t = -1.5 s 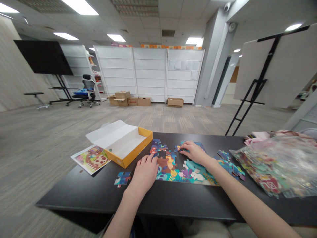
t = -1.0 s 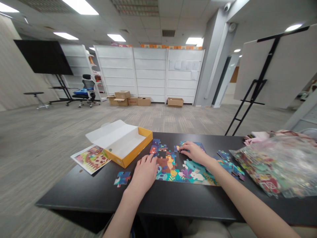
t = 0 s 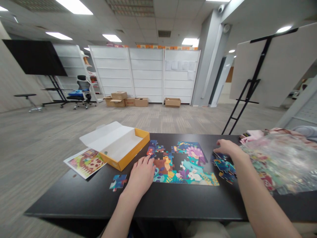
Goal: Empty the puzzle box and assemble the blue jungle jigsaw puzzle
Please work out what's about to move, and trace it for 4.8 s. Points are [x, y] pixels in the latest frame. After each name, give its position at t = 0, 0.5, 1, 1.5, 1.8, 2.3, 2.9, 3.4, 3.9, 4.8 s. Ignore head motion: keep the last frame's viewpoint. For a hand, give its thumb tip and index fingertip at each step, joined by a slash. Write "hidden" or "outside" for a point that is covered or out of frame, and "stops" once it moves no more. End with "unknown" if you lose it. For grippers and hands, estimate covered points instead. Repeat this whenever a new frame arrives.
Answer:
dark blue jigsaw piece: [218, 152] [215, 151] [177, 152] [173, 158] [173, 158] [174, 158] [183, 143] [188, 137] [187, 138] [177, 139]
left hand: [153, 166]/[153, 160] [153, 166]/[154, 161] [168, 160]/[168, 157] [170, 156]/[167, 156] [172, 157]/[169, 157] [171, 159]/[169, 157] [168, 164]/[169, 161] [170, 168]/[170, 171] stops
right hand: [214, 150]/[216, 146] [210, 148]/[213, 147] [180, 153]/[182, 153] [177, 161]/[181, 167] [178, 155]/[177, 157] [179, 152]/[178, 156] [185, 145]/[185, 143] [191, 140]/[191, 137] [190, 141]/[190, 138] [180, 140]/[179, 138]

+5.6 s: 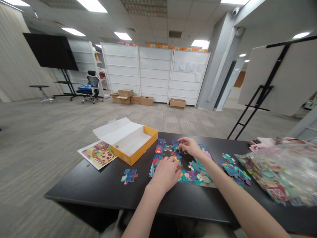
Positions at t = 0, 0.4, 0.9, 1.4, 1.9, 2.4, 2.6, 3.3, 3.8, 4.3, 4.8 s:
dark blue jigsaw piece: [176, 143] [190, 142] [193, 136] [187, 139] [184, 140] [183, 140] [178, 138] [166, 140] stops
right hand: [179, 145]/[178, 143] [195, 145]/[193, 141] [196, 139]/[197, 135] [190, 141]/[189, 138] [187, 143]/[187, 140] [187, 143]/[186, 140] [182, 139]/[181, 136] [172, 140]/[168, 139] [168, 143]/[166, 143] stops

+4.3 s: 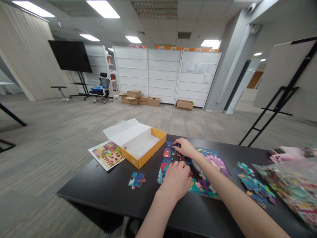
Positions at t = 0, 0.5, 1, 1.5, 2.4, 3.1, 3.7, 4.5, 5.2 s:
blue and teal jigsaw piece with red tab: [137, 180] [137, 180] [137, 180] [137, 180] [157, 169] [185, 143] [190, 144] [184, 145] [184, 147]
left hand: [190, 177]/[188, 176] [190, 177]/[188, 175] [190, 176]/[188, 175] [171, 171]/[172, 170] [156, 178]/[161, 159] [188, 172]/[189, 172] [191, 180]/[190, 178] stops
right hand: [174, 147]/[173, 145] [174, 146]/[174, 145] [174, 147]/[173, 145] [175, 147]/[173, 145] [175, 150]/[172, 148] [183, 150]/[181, 147] [190, 147]/[190, 143] [187, 147]/[186, 144] [185, 147]/[184, 145]

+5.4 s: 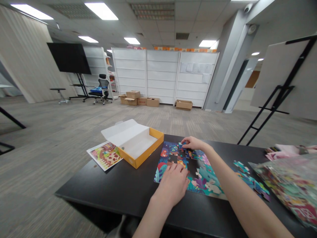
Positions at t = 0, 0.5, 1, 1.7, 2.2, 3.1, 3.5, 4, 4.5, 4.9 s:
blue and teal jigsaw piece with red tab: [182, 145] [184, 142] [188, 147] [190, 159] [200, 160] stops
right hand: [182, 147]/[182, 145] [185, 146]/[183, 140] [189, 152]/[187, 147] [192, 161]/[187, 156] [201, 159]/[197, 155] [205, 164]/[201, 163] [206, 160]/[202, 160] [207, 164]/[200, 160] [203, 166]/[198, 159] [204, 167]/[200, 159]

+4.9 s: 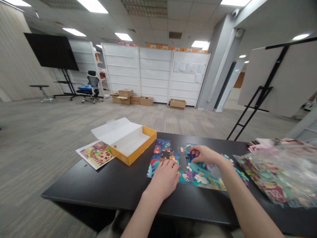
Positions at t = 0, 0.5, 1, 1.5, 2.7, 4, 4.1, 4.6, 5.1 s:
left hand: [179, 174]/[180, 170] [179, 174]/[180, 170] [179, 174]/[179, 170] [203, 188]/[198, 169] [203, 181]/[194, 164] [203, 182]/[194, 167] stops
right hand: [194, 162]/[191, 155] [193, 161]/[191, 156] [197, 162]/[199, 158] [195, 160]/[192, 156] [195, 164]/[191, 156] [194, 163]/[190, 156] [195, 163]/[190, 156] [198, 161]/[192, 156] [198, 158]/[194, 158]

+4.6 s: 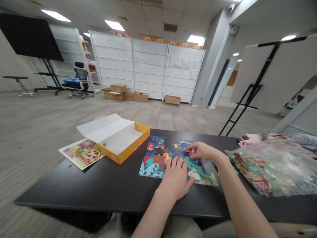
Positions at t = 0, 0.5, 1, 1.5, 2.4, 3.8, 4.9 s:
left hand: [196, 177]/[187, 163] [196, 177]/[187, 163] [196, 177]/[187, 163] [196, 178]/[188, 162] [189, 158]/[186, 152] [184, 160]/[186, 149] [184, 167]/[186, 152]
right hand: [192, 158]/[186, 152] [191, 155]/[188, 154] [192, 155]/[186, 152] [191, 157]/[186, 153] [187, 145]/[185, 144] [189, 162]/[187, 153] [187, 156]/[187, 153]

